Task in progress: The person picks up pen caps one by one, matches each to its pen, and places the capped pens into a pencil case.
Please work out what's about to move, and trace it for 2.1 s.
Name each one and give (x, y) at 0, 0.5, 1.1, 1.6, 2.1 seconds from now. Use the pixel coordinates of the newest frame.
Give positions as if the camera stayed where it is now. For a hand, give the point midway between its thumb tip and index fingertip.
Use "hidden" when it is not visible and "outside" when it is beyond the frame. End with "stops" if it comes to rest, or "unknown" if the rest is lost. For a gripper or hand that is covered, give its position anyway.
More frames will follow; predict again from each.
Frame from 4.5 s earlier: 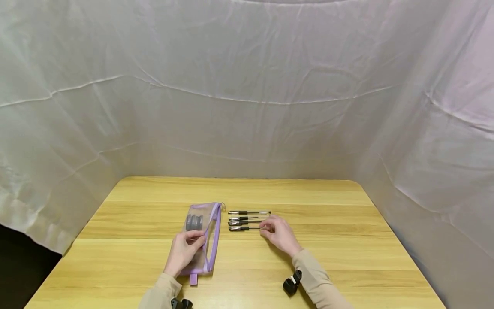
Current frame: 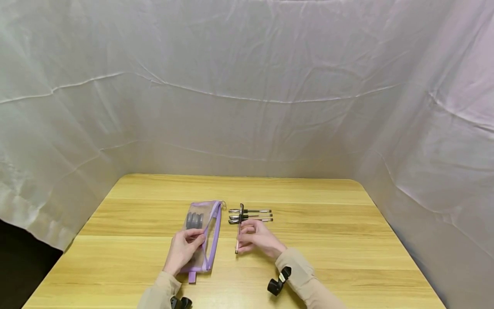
black gel pen: (239, 228) (220, 230) hidden hidden hidden
right hand: (239, 233) (220, 236) (237, 232) (259, 223) (258, 220)

